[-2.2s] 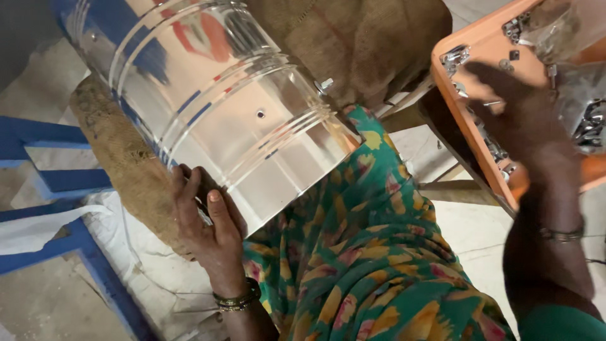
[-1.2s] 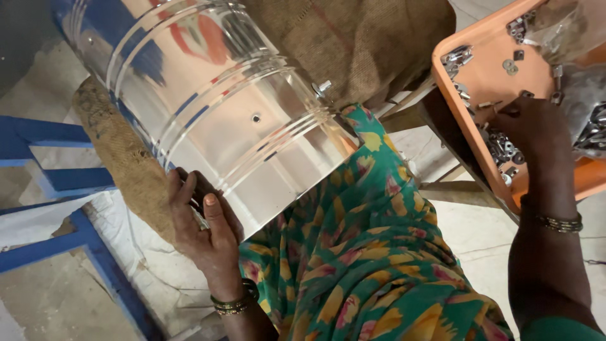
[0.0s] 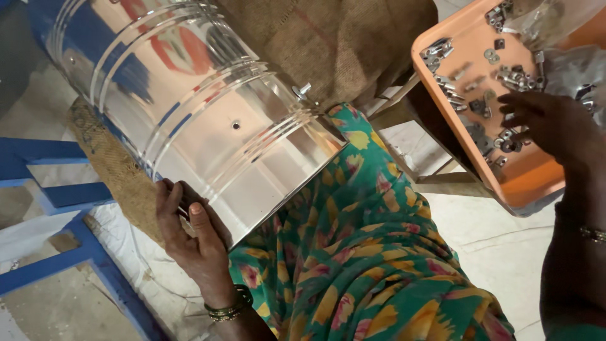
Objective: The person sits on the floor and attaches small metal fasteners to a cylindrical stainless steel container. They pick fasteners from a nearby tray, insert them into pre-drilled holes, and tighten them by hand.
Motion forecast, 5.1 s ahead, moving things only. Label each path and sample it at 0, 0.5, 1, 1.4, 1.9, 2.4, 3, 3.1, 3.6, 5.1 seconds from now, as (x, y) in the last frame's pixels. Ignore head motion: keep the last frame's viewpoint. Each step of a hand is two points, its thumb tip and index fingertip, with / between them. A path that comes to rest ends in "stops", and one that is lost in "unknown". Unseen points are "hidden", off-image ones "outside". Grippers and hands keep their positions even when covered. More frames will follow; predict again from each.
cylindrical stainless steel container: (189, 102) (186, 103) (209, 121) (207, 123) (207, 123) (207, 123) (207, 123) (207, 123) (211, 126) (197, 92)
round metal washer: hidden hidden (389, 112) (205, 205) (197, 196) (189, 199) (198, 202) (200, 200) (186, 183) (186, 174)
short steel bolt: hidden hidden hidden (228, 179) (209, 179) (200, 196) (206, 200) (207, 200) (187, 179) (178, 176)
left hand: (193, 203)/(177, 186) (192, 204)/(177, 187) (193, 197)/(176, 182) (207, 215)/(195, 205) (197, 206)/(196, 199) (194, 211)/(187, 199) (201, 215)/(188, 208) (205, 215)/(192, 203) (175, 226)/(172, 206) (199, 190)/(171, 172)
right hand: (511, 108)/(502, 99) (466, 119)/(474, 119) (404, 113)/(399, 107) (216, 194)/(210, 190) (224, 183)/(199, 169) (215, 196)/(208, 189) (217, 199)/(210, 193) (216, 199)/(208, 194) (195, 179)/(182, 171) (334, 158)/(326, 119)

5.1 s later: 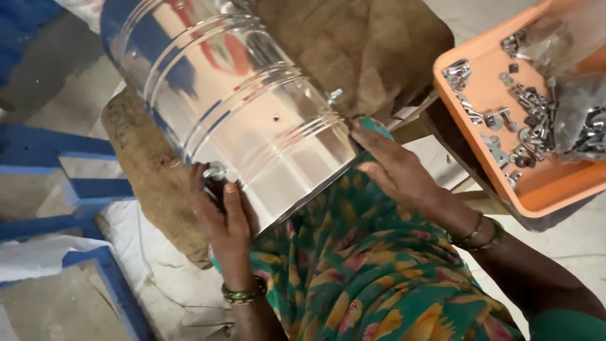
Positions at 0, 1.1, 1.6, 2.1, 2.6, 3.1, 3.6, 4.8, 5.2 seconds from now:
cylindrical stainless steel container: (232, 99) (225, 110) (231, 104) (233, 105) (223, 104) stops
short steel bolt: (210, 172) hidden hidden (215, 175) (210, 181) stops
left hand: (228, 187)/(203, 168) (220, 178)/(190, 161) (213, 176)/(209, 167) (224, 175)/(216, 166) (219, 179)/(208, 177) (219, 181)/(207, 180) (223, 179)/(211, 178) (220, 181)/(208, 182) (222, 182)/(208, 183)
right hand: (359, 167)/(352, 131) (521, 107)/(521, 106) (444, 144)/(438, 134) (294, 178)/(290, 180) (287, 163)/(282, 165) (291, 165)/(285, 167) (287, 166)/(281, 168) (291, 166)/(282, 167) (299, 163)/(290, 163)

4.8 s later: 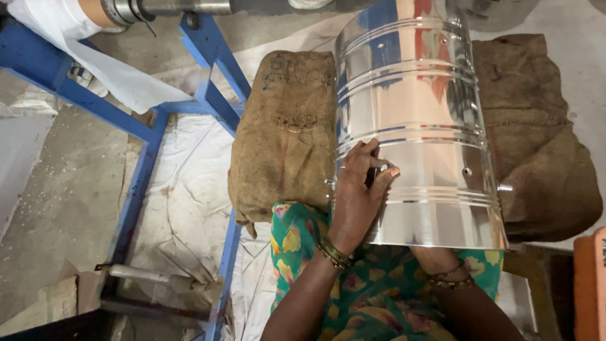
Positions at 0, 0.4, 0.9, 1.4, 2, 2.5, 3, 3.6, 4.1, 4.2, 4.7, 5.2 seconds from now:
right hand: (410, 203)/(399, 198) (420, 206)/(409, 200) (424, 205)/(411, 199) (424, 205)/(411, 197) (423, 206)/(410, 198) (422, 205)/(408, 197) (422, 205)/(408, 196) (425, 203)/(410, 194) (425, 201)/(409, 191) (425, 201)/(409, 191) (427, 201)/(411, 190) (430, 199)/(413, 188)

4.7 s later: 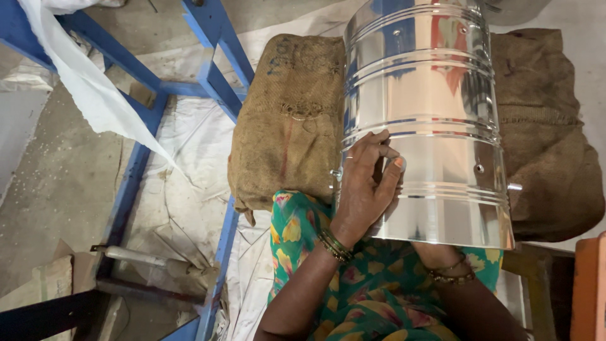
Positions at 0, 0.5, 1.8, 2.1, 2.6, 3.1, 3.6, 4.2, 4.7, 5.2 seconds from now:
cylindrical stainless steel container: (421, 116) (420, 119) (419, 116) (420, 116) (429, 128) (410, 120) (413, 117) (414, 118) (414, 128) (426, 125)
round metal washer: hidden hidden hidden (398, 163) (390, 158) (377, 158) (380, 156) (383, 157) (378, 158) (396, 151)
short steel bolt: hidden hidden hidden hidden hidden (373, 154) (376, 153) (380, 153) (374, 154) (390, 149)
left hand: (400, 163)/(393, 155) (399, 163)/(394, 156) (398, 159)/(392, 152) (394, 160)/(391, 153) (385, 159)/(387, 154) (370, 156)/(373, 147) (373, 153)/(373, 147) (377, 154)/(377, 149) (370, 154)/(369, 151) (394, 151)/(394, 141)
right hand: (431, 193)/(415, 182) (434, 192)/(417, 180) (436, 189)/(422, 177) (418, 197)/(404, 196) (513, 262)/(499, 277) outside (599, 308)/outside outside (591, 310)/outside (597, 292)/(600, 304)

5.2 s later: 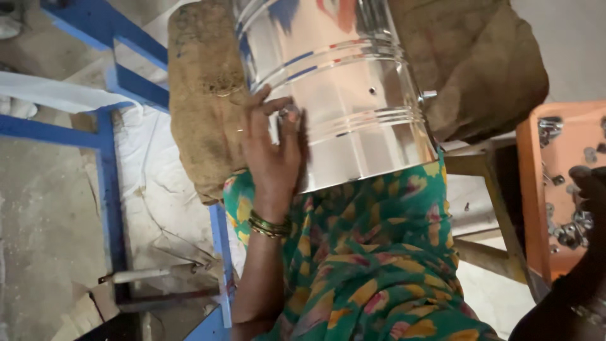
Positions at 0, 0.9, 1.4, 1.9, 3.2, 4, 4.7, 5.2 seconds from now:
cylindrical stainless steel container: (327, 68) (317, 79) (317, 79) (317, 79) (314, 79) (339, 82) (337, 86) (349, 74)
round metal washer: (293, 113) hidden hidden hidden hidden hidden (350, 127) (352, 110)
short steel bolt: (285, 113) hidden hidden hidden hidden hidden hidden (349, 109)
round metal washer: hidden (337, 98) (363, 103) (361, 107) (389, 101) (414, 97) stops
short steel bolt: hidden (388, 96) (387, 108) (370, 114) (395, 96) (438, 93) stops
left hand: (290, 113)/(285, 103) (324, 106)/(328, 86) (345, 120)/(347, 94) (348, 123)/(350, 97) (322, 112)/(334, 95) (326, 109)/(330, 93) (344, 116)/(353, 76) (370, 117)/(360, 84)
right hand: (566, 172)/(572, 182) (387, 95)/(390, 81) (386, 110)/(398, 102) (359, 112)/(359, 108) (387, 111)/(412, 58) (444, 165)/(445, 120) (435, 147)/(453, 106) (438, 159)/(454, 117)

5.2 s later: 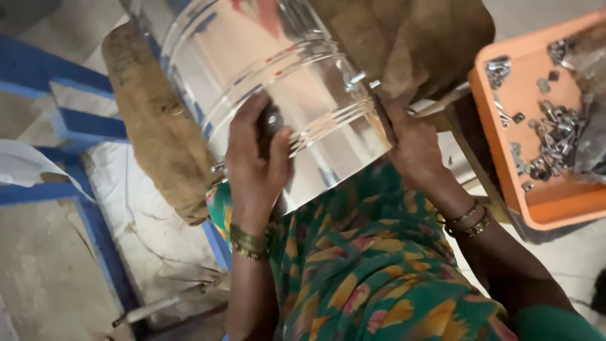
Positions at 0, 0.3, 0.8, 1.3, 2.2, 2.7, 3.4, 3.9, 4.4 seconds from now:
cylindrical stainless steel container: (265, 83) (255, 85) (255, 76) (251, 72) (256, 78) (244, 85) (235, 85) (232, 89) (224, 94)
round metal washer: (274, 120) (268, 131) (263, 137) (257, 138) (225, 175) stops
short steel bolt: (271, 120) (263, 131) (255, 140) (250, 142) (219, 178) stops
round metal washer: (351, 83) (351, 83) (351, 83) (351, 83) (281, 137) hidden hidden hidden hidden
short steel bolt: (358, 79) (358, 79) (358, 79) (358, 79) (282, 131) (282, 121) (289, 121) (292, 123) (295, 122)
left hand: (285, 127)/(264, 98) (269, 131)/(267, 116) (269, 133)/(267, 119) (269, 132)/(265, 119) (283, 138)/(275, 123) (276, 135)/(266, 119) (278, 137)/(266, 127) (278, 139)/(266, 130) (275, 143)/(265, 138)
right hand: (379, 143)/(382, 99) (399, 160)/(398, 111) (600, 109)/outside (583, 128)/(585, 114) (533, 112)/(530, 107) (408, 199)/(395, 202) (333, 124)/(321, 119) (331, 125)/(319, 120) (330, 123)/(316, 118)

